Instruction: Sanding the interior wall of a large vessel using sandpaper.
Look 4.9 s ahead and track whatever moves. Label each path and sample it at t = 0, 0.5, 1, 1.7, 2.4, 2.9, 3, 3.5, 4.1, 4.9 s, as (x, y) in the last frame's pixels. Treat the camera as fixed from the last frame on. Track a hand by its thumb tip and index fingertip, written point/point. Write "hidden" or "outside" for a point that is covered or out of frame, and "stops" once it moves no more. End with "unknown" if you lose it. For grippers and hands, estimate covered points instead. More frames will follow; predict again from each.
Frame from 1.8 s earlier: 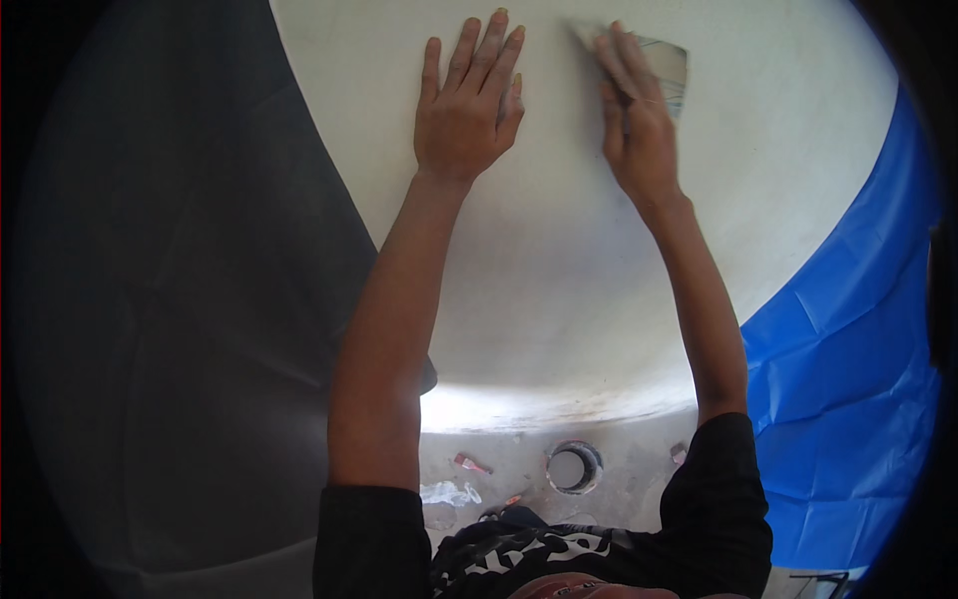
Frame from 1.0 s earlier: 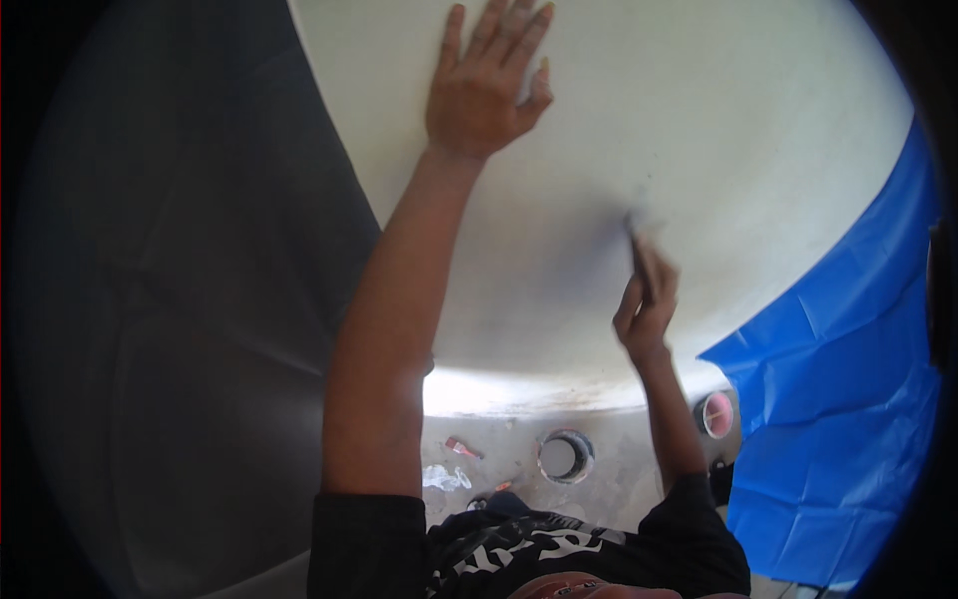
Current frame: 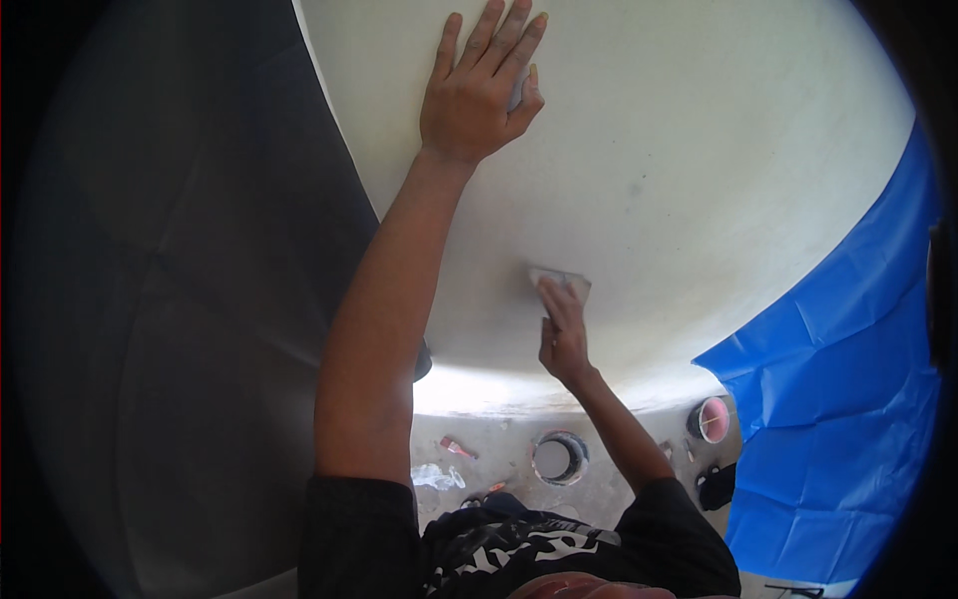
sandpaper sheet: (558, 288) (606, 175) (548, 286) (648, 152) (556, 283) (763, 218) (756, 225) (557, 347) (658, 276) (576, 348)
left hand: (527, 58)/(540, 15) (538, 53)/(553, 10) (536, 73)/(554, 23) (516, 59)/(529, 17) (525, 73)/(543, 21) (510, 74)/(529, 25) (509, 74)/(527, 25) (489, 87)/(508, 36) (502, 92)/(534, 46) (509, 268)/(522, 235)
right hand: (545, 315)/(543, 281) (571, 204)/(570, 160) (547, 310)/(545, 282) (621, 160)/(630, 162) (541, 304)/(554, 301) (784, 226)/(779, 218) (766, 230)/(765, 221) (564, 346)/(562, 338) (649, 275)/(648, 274) (592, 334)/(577, 364)

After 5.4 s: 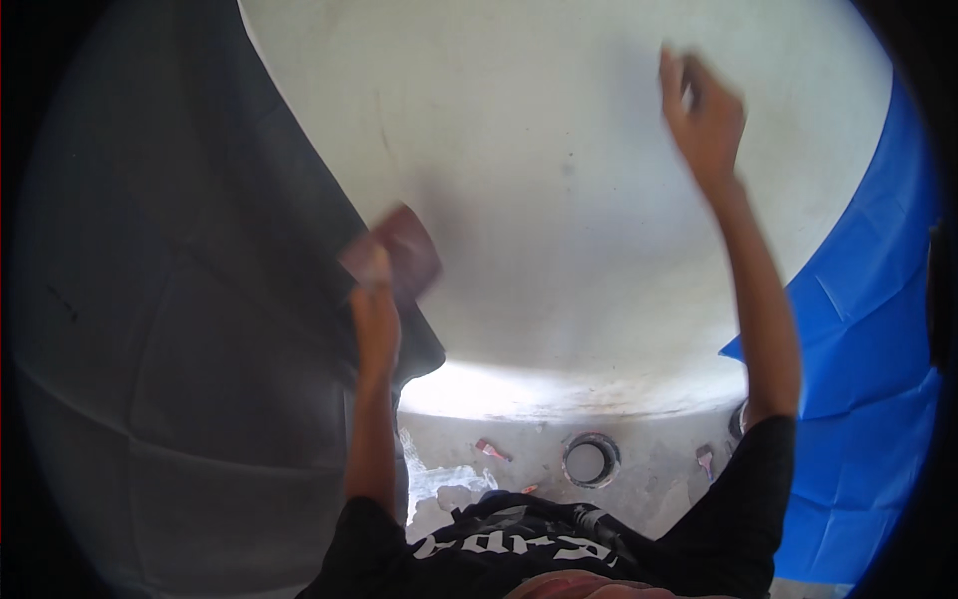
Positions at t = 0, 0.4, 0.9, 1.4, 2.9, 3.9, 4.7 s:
sandpaper sheet: (394, 253) (418, 142) (448, 192) (411, 211) (462, 147) (421, 111) (441, 180)
left hand: (382, 262)/(395, 260) (450, 151)/(430, 114) (484, 202)/(459, 171) (434, 223)/(412, 181) (496, 157)/(487, 117) (450, 131)/(448, 93) (456, 213)/(444, 172)
right hand: (653, 67)/(669, 89) outside outside outside outside outside outside

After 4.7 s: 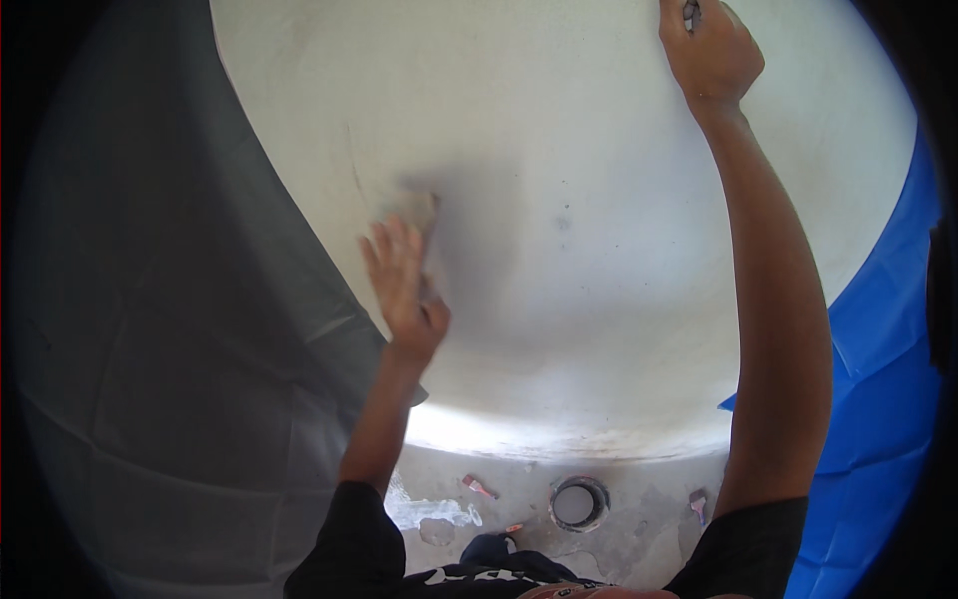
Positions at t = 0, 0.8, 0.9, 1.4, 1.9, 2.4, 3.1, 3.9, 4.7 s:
sandpaper sheet: (410, 232) (366, 34) (384, 62) (405, 124) (402, 3) (548, 252) (324, 160) (492, 428) (507, 349)
left hand: (427, 271)/(414, 224) (411, 50)/(412, 2) (426, 83)/(426, 33) (430, 160)/(442, 110) (459, 13)/outside (559, 291)/(592, 264) (323, 200)/(344, 168) (478, 429)/(485, 434) (505, 373)/(526, 350)
right hand: outside/(693, 15) outside/(695, 15) outside/(692, 20) (694, 7)/(699, 28) (693, 8)/(696, 27) (690, 8)/(692, 25) (699, 3)/(705, 18) (696, 1)/(705, 13) (705, 4)/(712, 18)

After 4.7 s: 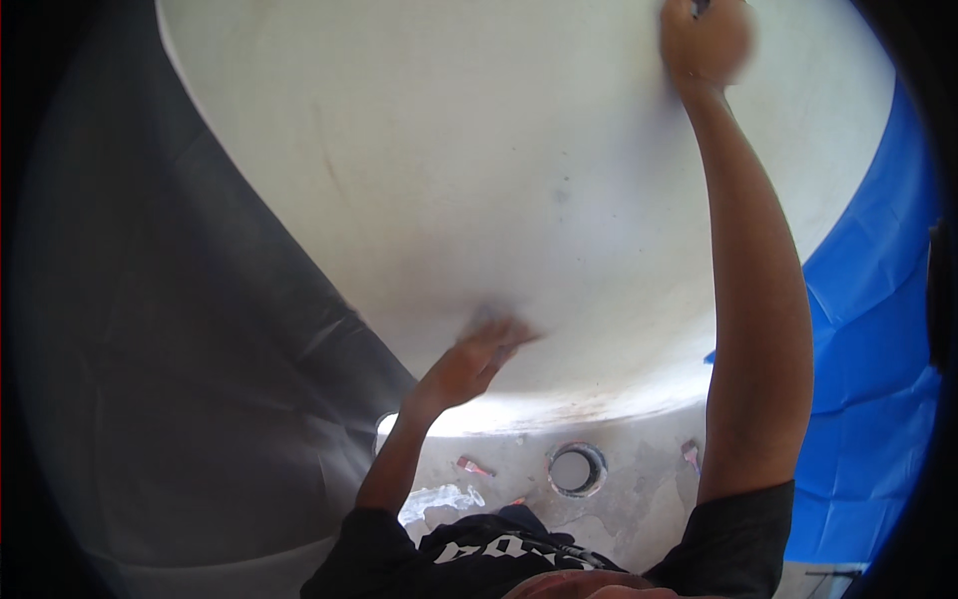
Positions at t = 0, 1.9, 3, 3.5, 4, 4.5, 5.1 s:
sandpaper sheet: (501, 329) (499, 273) (474, 337) (416, 153) (553, 379) outside hidden
left hand: (503, 355)/(521, 327) (493, 307)/(513, 261) (477, 374)/(478, 348) (428, 203)/(442, 148) (535, 394)/(542, 383) (462, 5)/outside outside
right hand: outside outside/(660, 4) outside outside outside outside/(560, 11) unknown

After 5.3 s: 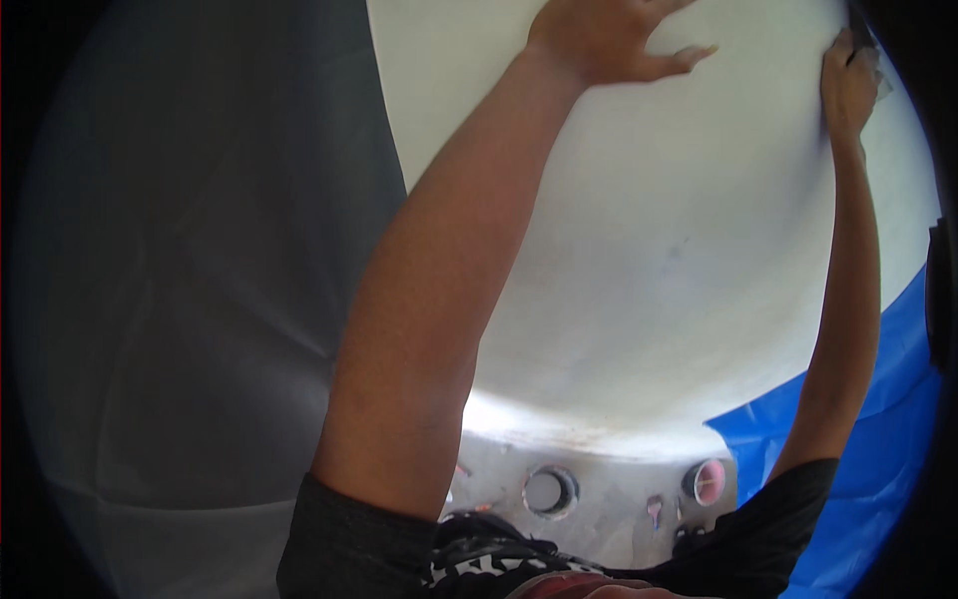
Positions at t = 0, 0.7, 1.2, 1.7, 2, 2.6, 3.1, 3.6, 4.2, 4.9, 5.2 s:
sandpaper sheet: hidden (805, 133) hidden (816, 124) (818, 120) (811, 113) (805, 108) (728, 190) hidden hidden hidden
left hand: (701, 45)/outside (664, 64)/(677, 9) (647, 99)/(669, 45) (643, 100)/(668, 50) (645, 102)/(670, 53) (627, 99)/(668, 65) (626, 90)/(666, 59) (619, 118)/(653, 75) (607, 116)/(640, 72) (606, 119)/(638, 76) (611, 132)/(641, 82)

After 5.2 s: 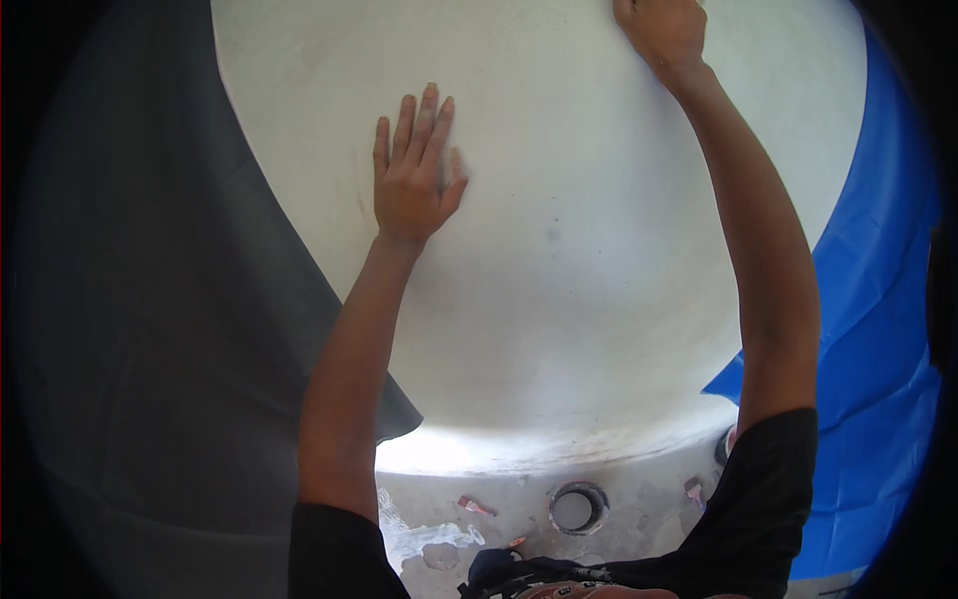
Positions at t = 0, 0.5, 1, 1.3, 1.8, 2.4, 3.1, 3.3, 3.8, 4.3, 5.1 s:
sandpaper sheet: hidden (677, 4) (618, 94) (618, 29) (611, 62) (561, 282) (570, 120) (569, 51) (516, 343) (509, 322) (497, 287)
left hand: (446, 153)/(449, 101) (415, 97)/(410, 46) (411, 103)/(411, 53) (421, 114)/(413, 59) (433, 111)/(418, 58) (422, 121)/(413, 67) (413, 114)/(400, 69) (413, 115)/(393, 69) (419, 116)/(415, 74) (411, 116)/(411, 73) (427, 133)/(420, 84)
right hand: outside/(631, 1) outside/(636, 12) (589, 119)/(607, 113) (613, 50)/(623, 35) (556, 66)/(571, 18) (534, 310)/(533, 272) outside (512, 76)/(497, 27) (528, 361)/(494, 341) outside (501, 317)/(465, 280)

